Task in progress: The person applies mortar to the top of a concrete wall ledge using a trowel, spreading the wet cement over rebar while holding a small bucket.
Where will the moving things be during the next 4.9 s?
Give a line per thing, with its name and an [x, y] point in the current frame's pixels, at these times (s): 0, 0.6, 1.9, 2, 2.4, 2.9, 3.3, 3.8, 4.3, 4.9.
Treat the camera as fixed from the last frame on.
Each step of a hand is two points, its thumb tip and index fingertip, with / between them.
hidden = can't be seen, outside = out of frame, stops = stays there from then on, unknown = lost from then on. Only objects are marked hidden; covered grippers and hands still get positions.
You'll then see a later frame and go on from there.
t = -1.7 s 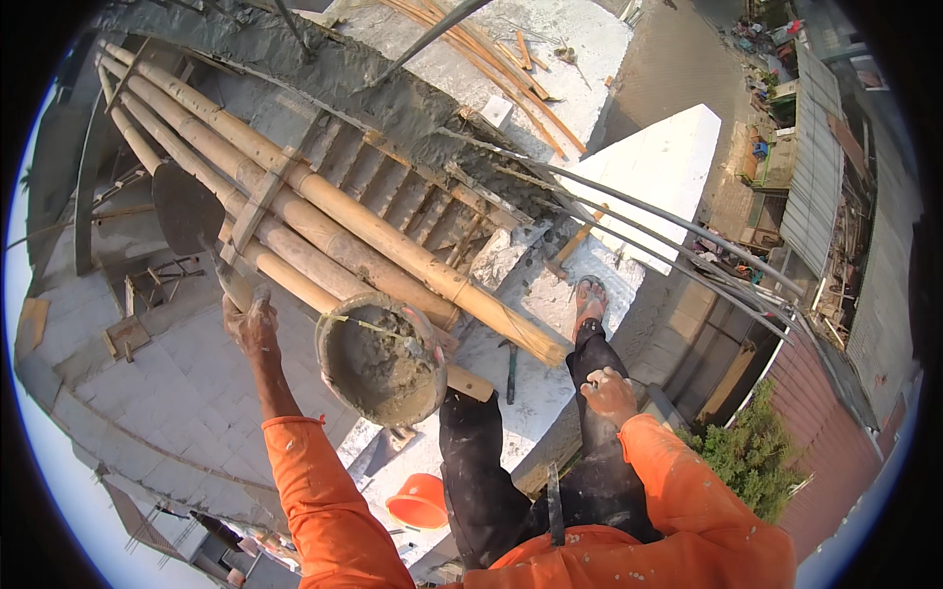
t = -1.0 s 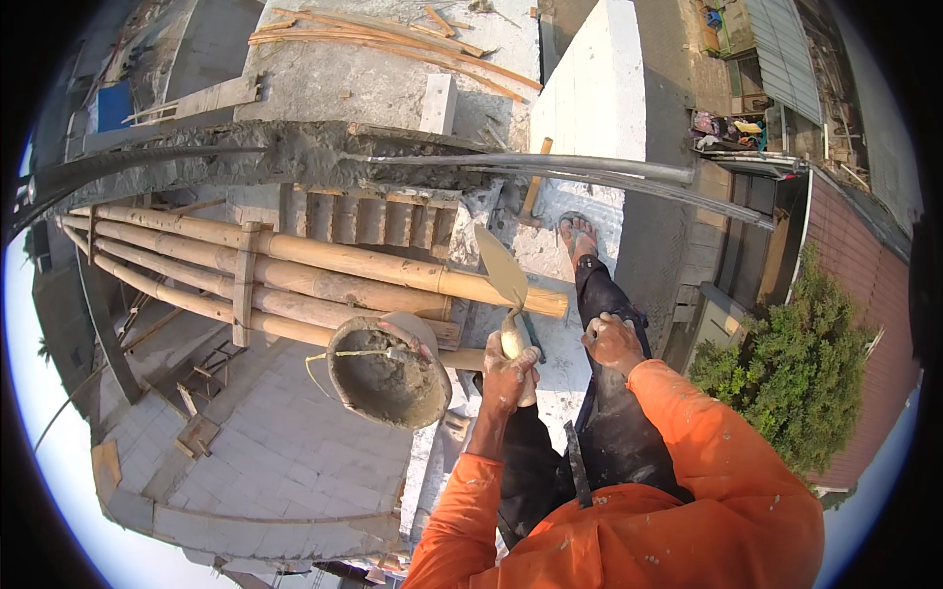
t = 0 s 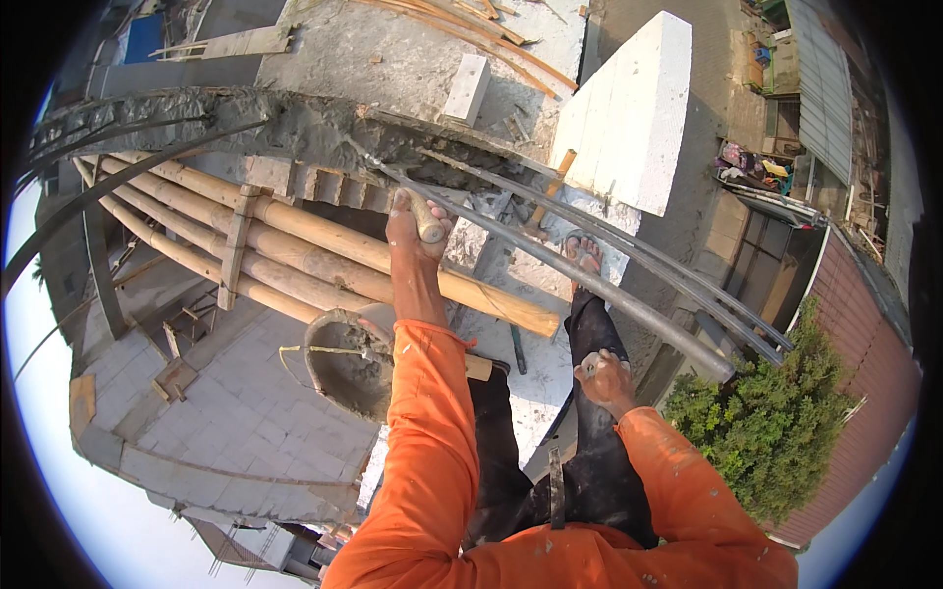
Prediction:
wooden-handled steel trowel: [417, 203] [401, 166] [419, 207] [409, 211] [458, 209] [470, 202] [464, 289] [357, 430] [326, 457] [372, 471]
left hand: [399, 191]/[417, 194] [411, 207]/[413, 212] [407, 208]/[422, 206] [397, 211]/[413, 207] [446, 202]/[458, 201] [462, 196]/[473, 196] [459, 340]/[469, 323] [388, 479]/[379, 469] [357, 492]/[351, 486] [382, 496]/[382, 495]
right hand: [581, 370]/[591, 367] [578, 367]/[589, 365] [575, 362]/[584, 360] [573, 361]/[583, 359] [575, 361]/[580, 360] [571, 364]/[579, 364] [576, 359]/[584, 353] [622, 401]/[625, 394] [615, 470]/[616, 465] [585, 475]/[583, 470]

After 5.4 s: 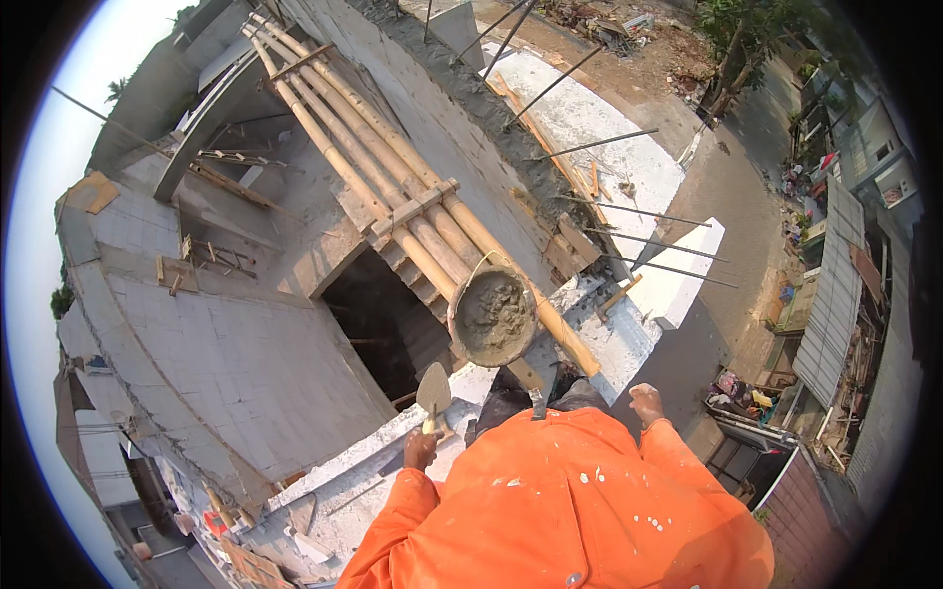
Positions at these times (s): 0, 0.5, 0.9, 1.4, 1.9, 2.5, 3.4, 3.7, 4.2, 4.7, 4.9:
wooden-handled steel trowel: [432, 402] [432, 402] [447, 437] [456, 455] [460, 468] [435, 480] [409, 467] [459, 475] [457, 471] [468, 481] [462, 467]
left hand: [438, 435]/[433, 441] [448, 441]/[441, 443] [478, 467]/[475, 471] [491, 479]/[488, 483] [498, 489]/[491, 494] [466, 498]/[464, 504] [444, 470]/[436, 478] [495, 489]/[491, 498] [497, 486]/[487, 497] [505, 488]/[499, 498] [499, 475]/[497, 487]
right hand: [632, 390]/[630, 394] [640, 366]/[638, 369] [635, 342]/[635, 345] [621, 329]/[622, 329] [616, 335]/[616, 335] [614, 347]/[612, 341] [629, 360]/[629, 364] [654, 367]/[653, 370] [622, 333]/[622, 337] [617, 334]/[620, 335] [614, 329]/[615, 331]

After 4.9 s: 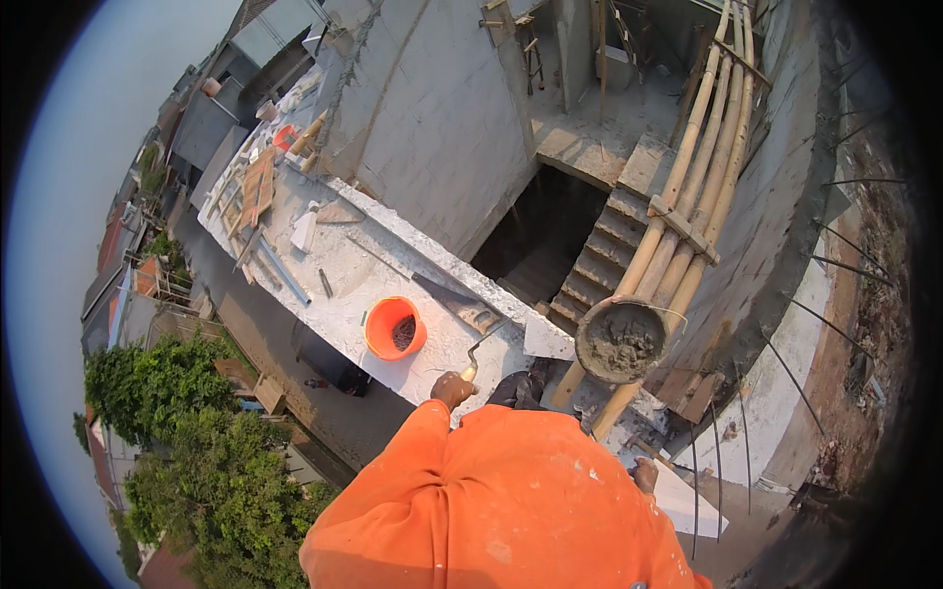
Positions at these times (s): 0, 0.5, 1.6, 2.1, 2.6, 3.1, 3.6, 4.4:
wooden-handled steel trowel: [474, 353] [490, 343] [493, 340] [498, 329] [517, 320] [656, 294] [710, 330] [635, 359]
left hand: [476, 391]/[461, 392] [490, 381]/[476, 384] [481, 387]/[476, 381] [477, 376]/[476, 369] [499, 366]/[489, 360] [618, 331]/[616, 327] [676, 336]/[674, 334] [589, 350]/[591, 345]
right hand: [639, 457]/[636, 459] [635, 464]/[632, 464] [623, 465]/[617, 468] [614, 469]/[607, 469] [610, 472]/[604, 473] [579, 507]/[574, 506] [457, 513]/[464, 511] [544, 492]/[539, 490]

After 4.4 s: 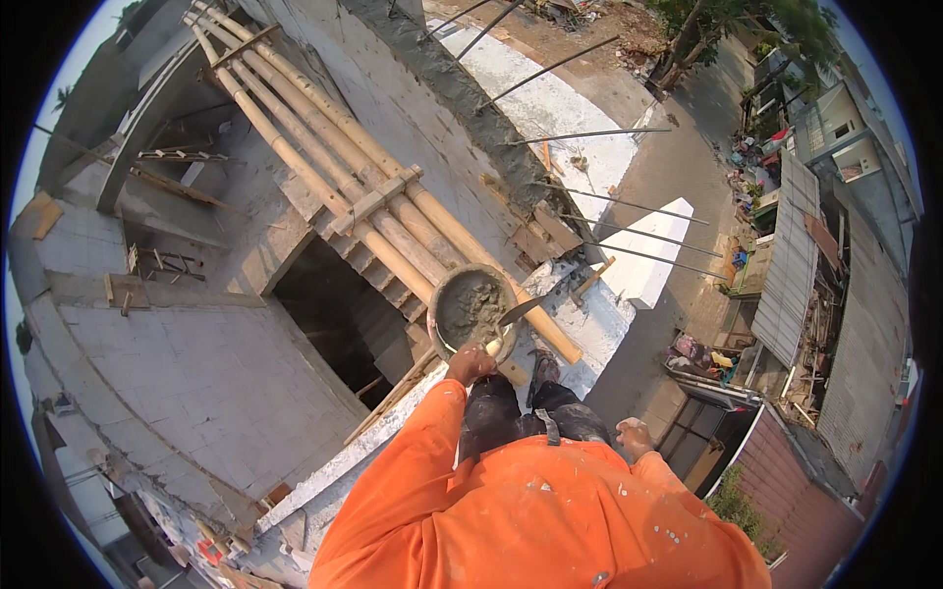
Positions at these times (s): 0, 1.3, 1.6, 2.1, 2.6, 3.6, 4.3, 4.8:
wooden-handled steel trowel: [510, 320] [397, 492] [407, 488] [381, 452] [325, 410] [291, 321] [258, 233] [224, 213]
gray mortar bucket with string handle: [473, 312] [434, 439] [439, 432] [419, 395] [377, 339] [338, 261] [302, 202] [267, 181]
left hand: [489, 370]/[483, 364] [400, 465]/[404, 460] [405, 460]/[412, 456] [388, 426]/[393, 425] [332, 380]/[342, 377] [291, 294]/[299, 293] [259, 227]/[271, 228] [221, 203]/[233, 205]
right hand: [621, 426]/[617, 429] [635, 221]/[633, 226] [595, 75]/[596, 64] [522, 1]/outside [549, 16]/[553, 18] [574, 40]/[571, 45] [350, 2]/[357, 4] outside

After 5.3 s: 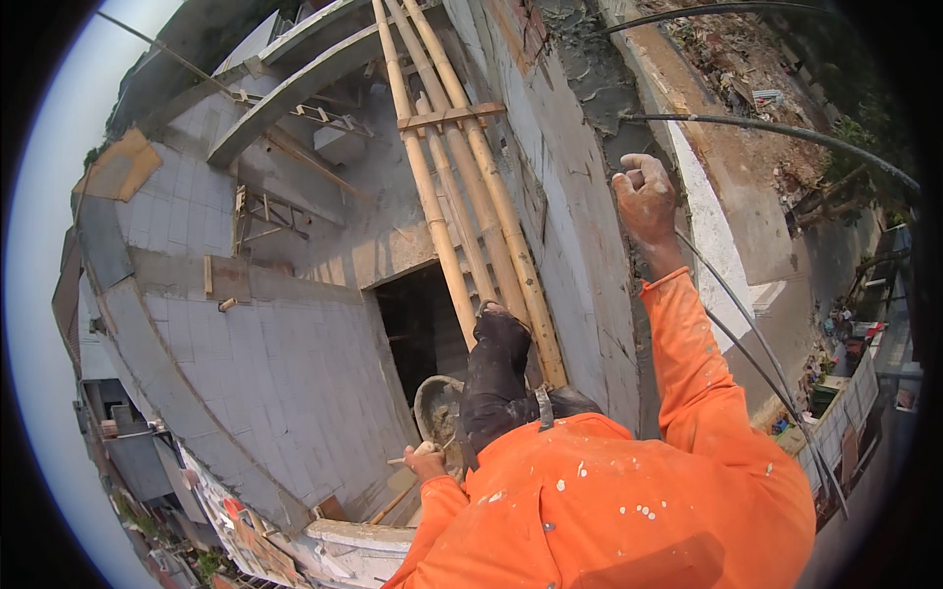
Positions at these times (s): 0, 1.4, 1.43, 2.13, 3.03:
wooden-handled steel trowel: [407, 462] [336, 274] [332, 270] [334, 168] [340, 134]
gray mortar bucket with string handle: [442, 417] [381, 230] [379, 223] [378, 137] [371, 116]
left hand: [406, 449]/[415, 447] [337, 254]/[346, 257] [336, 247]/[346, 250] [341, 154]/[348, 155] [340, 128]/[349, 135]
right hand: [622, 177]/[627, 162] outside outside outside outside

